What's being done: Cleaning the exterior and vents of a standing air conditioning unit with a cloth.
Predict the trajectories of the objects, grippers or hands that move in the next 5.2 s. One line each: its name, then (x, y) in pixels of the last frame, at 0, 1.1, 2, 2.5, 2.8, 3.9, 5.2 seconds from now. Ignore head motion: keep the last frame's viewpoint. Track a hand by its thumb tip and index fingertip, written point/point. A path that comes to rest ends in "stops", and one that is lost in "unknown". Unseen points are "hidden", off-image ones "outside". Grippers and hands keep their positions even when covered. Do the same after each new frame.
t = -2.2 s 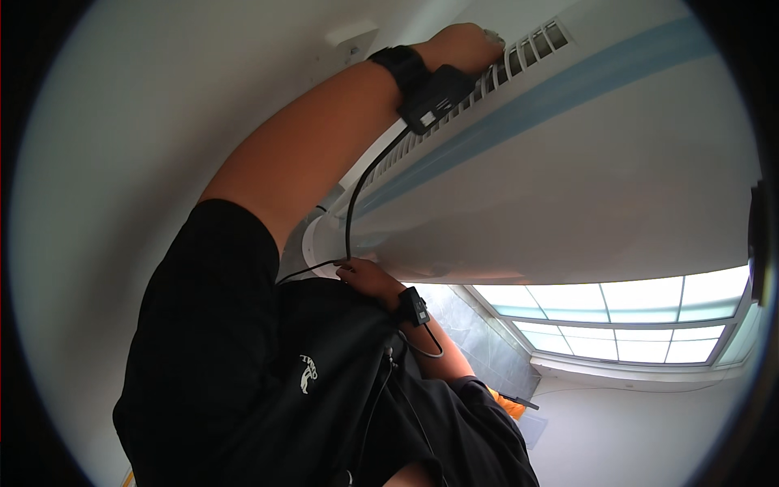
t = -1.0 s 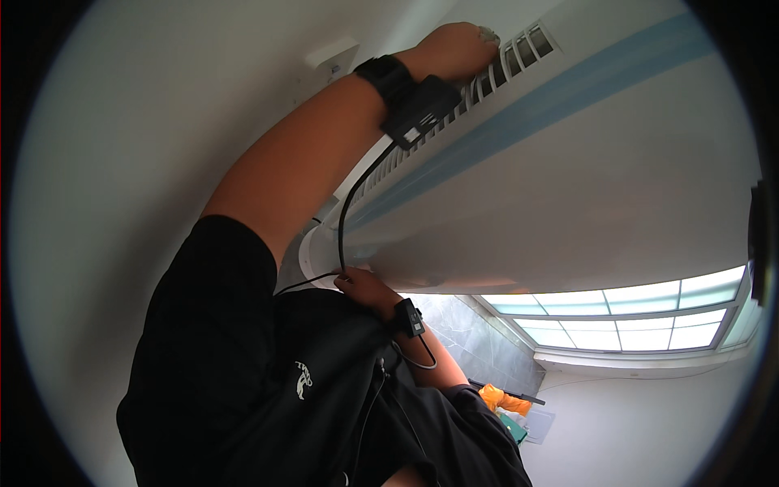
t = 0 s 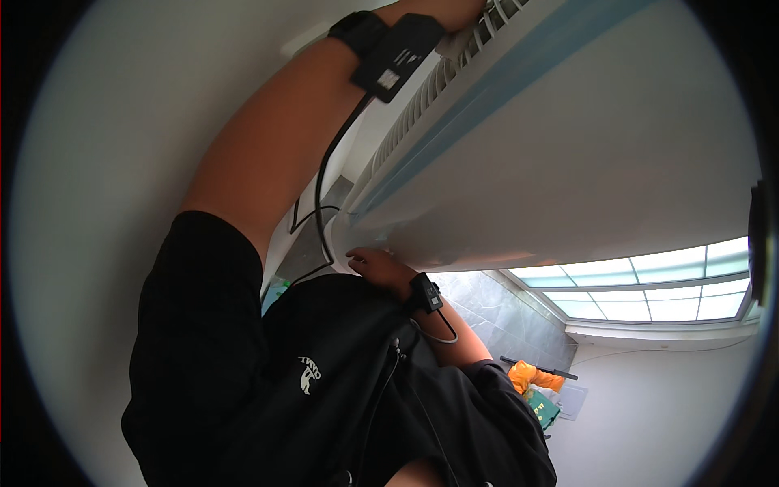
gray cleaning cloth: hidden (389, 149) (401, 171) (365, 167) (392, 181) (390, 181) (373, 214)
left hand: (478, 7)/(463, 8) (386, 173)/(382, 168) (400, 188)/(391, 193) (367, 176)/(382, 175) (384, 186)/(387, 189) (406, 224)/(404, 198) (392, 247)/(391, 234)
right hand: (352, 263)/(351, 256) (372, 246)/(368, 234) (396, 218)/(390, 205) (393, 202)/(387, 193) (416, 171)/(415, 169) (394, 205)/(396, 183) (379, 242)/(381, 221)

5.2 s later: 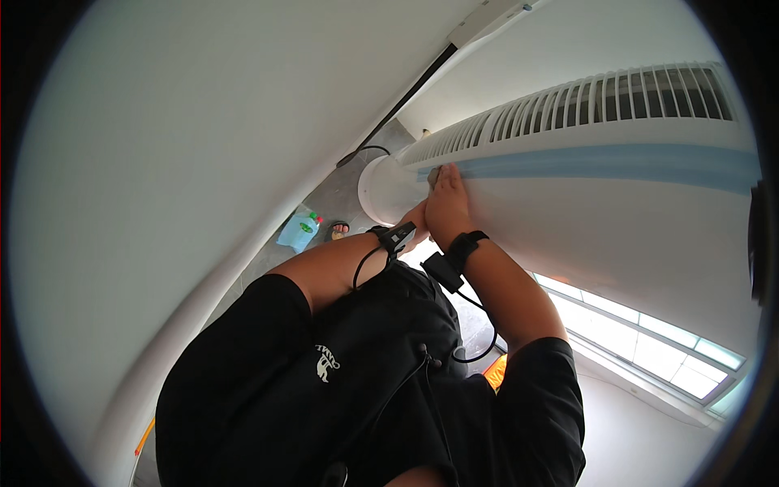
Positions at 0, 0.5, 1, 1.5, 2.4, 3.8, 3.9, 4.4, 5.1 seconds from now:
gray cleaning cloth: (435, 177) (410, 176) (403, 171) (426, 165) (430, 176) (439, 164) (441, 163) (435, 165) (435, 167)
left hand: (445, 214)/(445, 200) (421, 208)/(424, 208) (400, 209)/(405, 203) (426, 198)/(437, 195) (420, 205)/(430, 202) (418, 179)/(432, 183) (421, 177)/(438, 180) stops
right hand: (434, 207)/(440, 185) (423, 174)/(424, 167) (417, 164)/(400, 176) (433, 193)/(436, 178) (423, 211)/(435, 187) (421, 196)/(428, 181) (424, 195)/(433, 178) (421, 192)/(429, 183) (421, 196)/(429, 185)

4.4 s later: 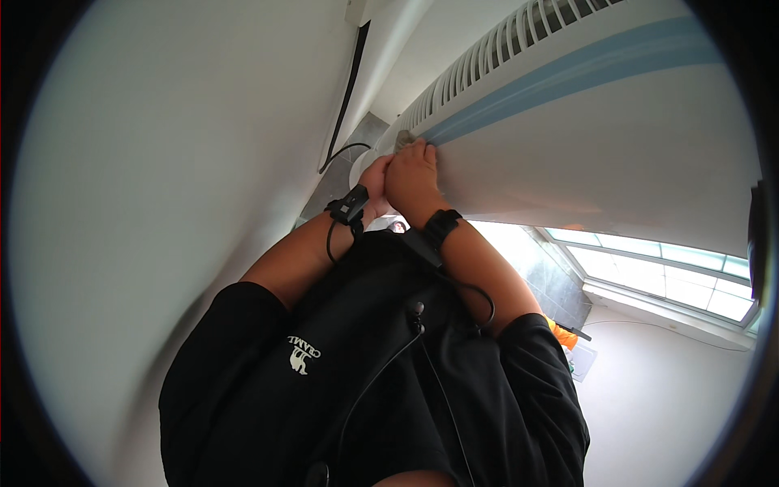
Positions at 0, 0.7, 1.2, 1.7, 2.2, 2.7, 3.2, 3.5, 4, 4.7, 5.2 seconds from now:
gray cleaning cloth: (405, 139) (405, 140) (401, 148) (403, 143) (402, 149) (401, 144) (395, 148) (398, 145) (395, 148) (397, 160) (406, 156)
left hand: (393, 156)/(412, 156) (393, 155)/(417, 158) (384, 162)/(404, 165) (390, 161)/(411, 162) (383, 164)/(405, 168) (390, 160)/(401, 153) (378, 162)/(382, 149) (385, 158)/(396, 152) (393, 156)/(405, 152) (395, 157)/(405, 146) (401, 152)/(412, 142)
right hand: (397, 170)/(404, 160) (397, 174)/(404, 161) (392, 180)/(398, 167) (395, 175)/(403, 160) (393, 182)/(400, 168) (392, 179)/(401, 160) (390, 175)/(399, 163) (390, 180)/(399, 163) (387, 196)/(394, 171) (383, 210)/(383, 211) (380, 209)/(381, 213)

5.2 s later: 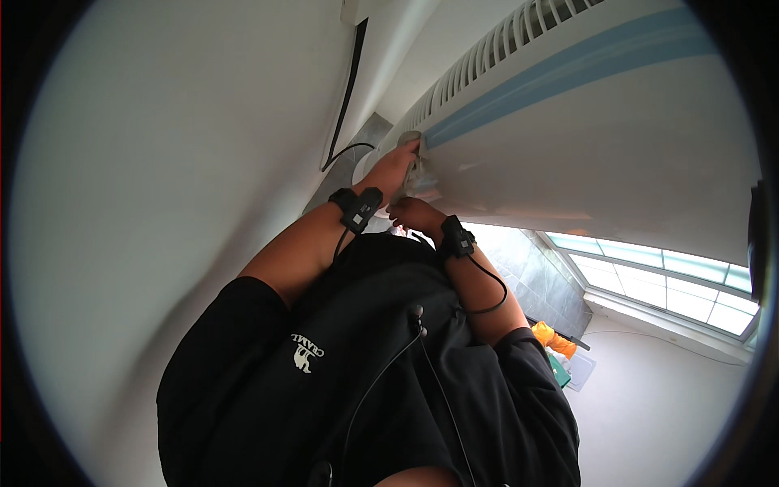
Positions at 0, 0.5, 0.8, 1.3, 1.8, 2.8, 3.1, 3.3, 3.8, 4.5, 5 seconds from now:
gray cleaning cloth: (415, 158) (406, 170) (416, 163) (405, 173) (408, 168) (413, 166) (402, 176) (409, 167) (409, 174) stops
left hand: (410, 155)/(421, 145) (402, 161)/(413, 154) (409, 152)/(422, 146) (405, 151)/(415, 162) (403, 145)/(414, 154) (408, 140)/(423, 148) (402, 152)/(417, 160) (400, 143)/(418, 147) (400, 147)/(417, 151) (401, 145)/(417, 151) (411, 159)/(425, 160)
right hand: (387, 212)/(388, 215) (389, 212)/(388, 214) (394, 209)/(392, 211) (394, 211)/(391, 216) (395, 210)/(391, 215) (395, 210)/(391, 214) (392, 210)/(388, 214) (394, 206)/(390, 210) (391, 207)/(388, 211) (382, 201)/(381, 207) (391, 197)/(386, 197)

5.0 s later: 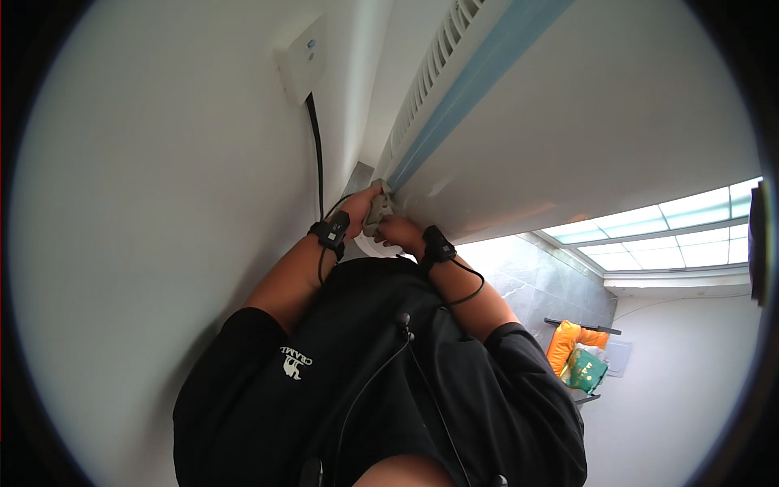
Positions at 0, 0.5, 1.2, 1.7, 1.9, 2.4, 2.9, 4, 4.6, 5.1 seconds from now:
gray cleaning cloth: (380, 208) (384, 186) (370, 181) (397, 134) (397, 140) (396, 127) (401, 127) (401, 116) (380, 126) (362, 203)
left hand: (381, 193)/(393, 191) (387, 194)/(398, 191) (369, 178)/(366, 168) (400, 164)/(400, 157) (403, 171)/(403, 163) (405, 163)/(405, 156) (419, 167)/(420, 150) (410, 145)/(403, 123) (385, 159)/(381, 141) (355, 224)/(350, 210)
right hand: (374, 229)/(371, 231) (378, 214)/(376, 191) (373, 154)/(374, 151) (395, 162)/(399, 144) (398, 172)/(400, 151) (401, 165)/(402, 143) (411, 162)/(409, 134) (406, 156)/(407, 132) (380, 194)/(379, 172) (366, 248)/(358, 228)

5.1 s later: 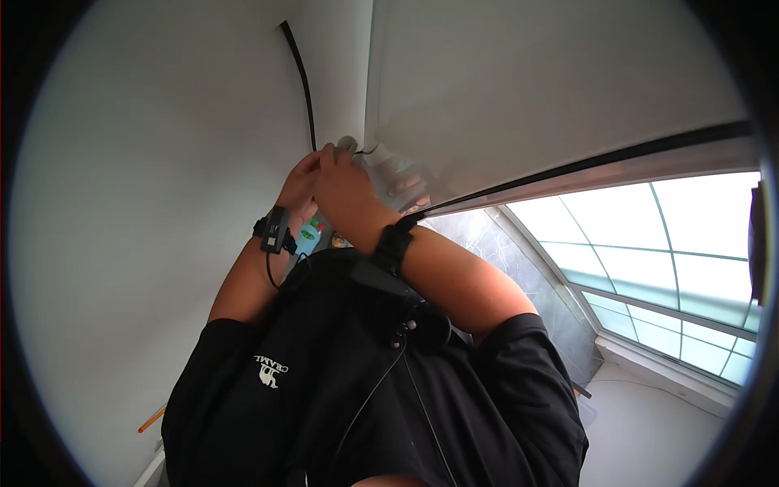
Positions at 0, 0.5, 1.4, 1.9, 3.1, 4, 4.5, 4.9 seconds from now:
gray cleaning cloth: (347, 147) (349, 193) hidden hidden hidden hidden hidden hidden
left hand: (335, 165)/(338, 152) (352, 172)/(358, 156) (410, 138)/(407, 123) (401, 160)/(400, 147) (406, 141)/(416, 136) (394, 130)/(409, 130) (392, 150)/(401, 150) (383, 157)/(394, 157)
right hand: (335, 188)/(334, 167) (376, 190)/(366, 178) (405, 173)/(401, 154) (396, 180)/(398, 164) (397, 155)/(402, 134) (387, 166)/(393, 149) (385, 164)/(390, 160) (377, 179)/(382, 171)

